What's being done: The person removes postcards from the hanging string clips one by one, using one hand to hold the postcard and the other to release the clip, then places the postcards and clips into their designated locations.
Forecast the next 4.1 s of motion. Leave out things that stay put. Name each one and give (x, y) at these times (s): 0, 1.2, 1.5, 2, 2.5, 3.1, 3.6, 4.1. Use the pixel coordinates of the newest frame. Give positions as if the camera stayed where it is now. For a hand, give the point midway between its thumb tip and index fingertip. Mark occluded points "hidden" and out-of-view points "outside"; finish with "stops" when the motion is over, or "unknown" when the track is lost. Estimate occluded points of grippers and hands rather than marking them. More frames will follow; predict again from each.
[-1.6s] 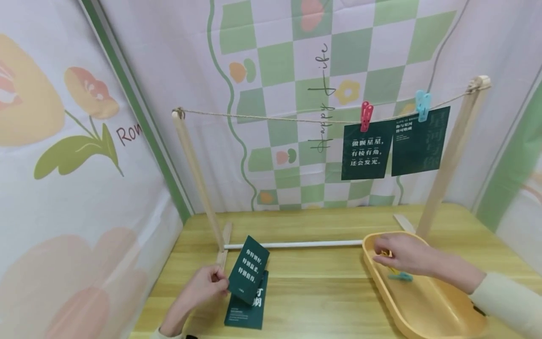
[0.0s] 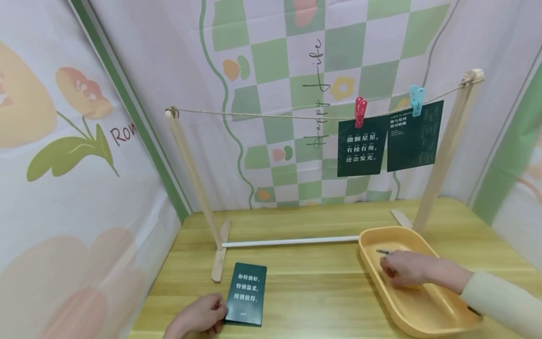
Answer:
green postcard reading 你特别好: (246, 294) (238, 307) stops
left hand: (237, 311) (245, 287) (248, 272) (254, 256) (260, 235) (285, 218) (302, 202) (318, 187)
right hand: (405, 280) (391, 222) (391, 197) (395, 154) (403, 121) (392, 105) (378, 104) (373, 100)

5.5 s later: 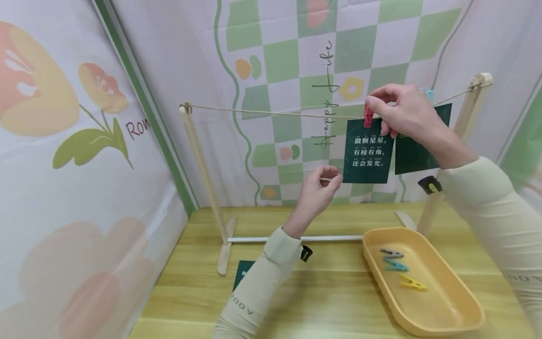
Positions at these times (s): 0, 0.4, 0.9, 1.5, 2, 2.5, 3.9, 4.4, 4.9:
green postcard reading 做颗星星: (368, 152) (367, 153) (370, 153) (371, 153) (370, 153) (366, 156) (337, 173) (324, 184) (308, 192)
red clothespin: (368, 114) (368, 114) (369, 115) (368, 113) (372, 104) (376, 106) (380, 155) (387, 183) (390, 208)
left hand: (352, 174) (353, 172) (358, 176) (360, 177) (359, 177) (355, 181) (330, 198) (316, 209) (303, 218)
right hand: (377, 99) (378, 100) (378, 100) (379, 100) (386, 90) (389, 98) (389, 157) (394, 185) (398, 211)

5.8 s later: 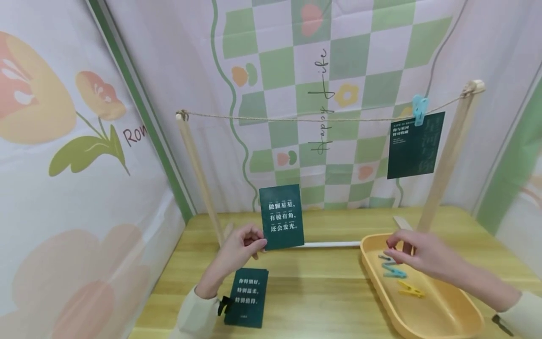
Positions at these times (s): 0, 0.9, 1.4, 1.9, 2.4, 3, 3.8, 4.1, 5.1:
green postcard reading 做颗星星: (281, 217) (256, 236) (246, 249) (246, 262) (245, 273) (245, 279) (246, 291) stops
red clothespin: (393, 250) (399, 276) (404, 289) (407, 297) (407, 297) (407, 297) (413, 303) stops
left hand: (276, 241) (249, 257) (242, 271) (240, 283) (236, 294) (238, 302) (238, 304) (239, 295) (276, 235)
right hand: (398, 252) (401, 281) (405, 295) (410, 304) (412, 303) (412, 302) (408, 288) (403, 271) (422, 178)

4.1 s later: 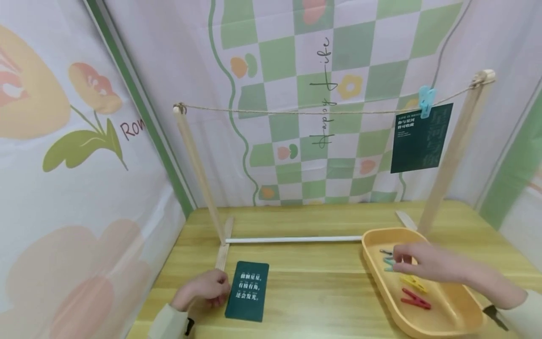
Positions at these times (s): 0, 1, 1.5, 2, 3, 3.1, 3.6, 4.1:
left hand: (240, 291) (277, 230) (294, 219) (324, 214) (364, 195) (368, 190) (385, 176) (394, 162)
right hand: (406, 268) (427, 174) (442, 138) (460, 98) (439, 88) (437, 88) (438, 89) (444, 88)

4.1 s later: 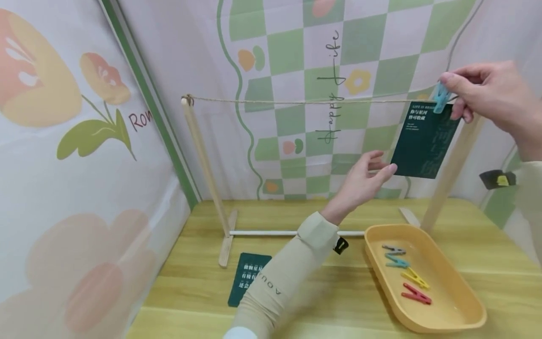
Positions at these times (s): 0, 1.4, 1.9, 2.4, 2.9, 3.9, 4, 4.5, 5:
green postcard reading 星河与你: (424, 140) (431, 142) (429, 144) (420, 147) (404, 163) (378, 179) (375, 180) (366, 186) (349, 195)
light blue clothespin: (441, 97) (441, 98) (443, 96) (454, 78) (456, 88) (443, 131) (443, 133) (426, 161) (414, 188)
left hand: (401, 158) (424, 171) (417, 169) (409, 168) (391, 181) (368, 193) (366, 194) (355, 201) (339, 210)
right hand: (455, 84) (455, 82) (456, 80) (478, 58) (470, 79) (451, 132) (450, 134) (432, 165) (418, 195)

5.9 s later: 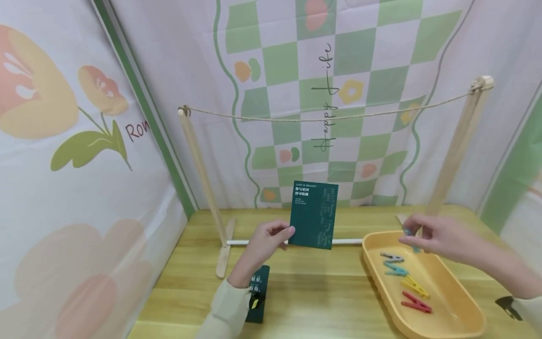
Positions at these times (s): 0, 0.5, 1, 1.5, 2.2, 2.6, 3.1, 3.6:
green postcard reading 星河与你: (313, 215) (299, 224) (278, 226) (263, 243) (252, 267) (249, 284) (247, 288) (247, 291)
light blue clothespin: (412, 239) (411, 260) (406, 278) (408, 298) (412, 300) (411, 300) (408, 309) (409, 307)
left hand: (307, 231) (291, 239) (272, 244) (258, 259) (247, 283) (243, 296) (240, 300) (239, 301)
right hand: (413, 238) (410, 257) (408, 283) (413, 304) (416, 310) (416, 308) (411, 313) (415, 311)

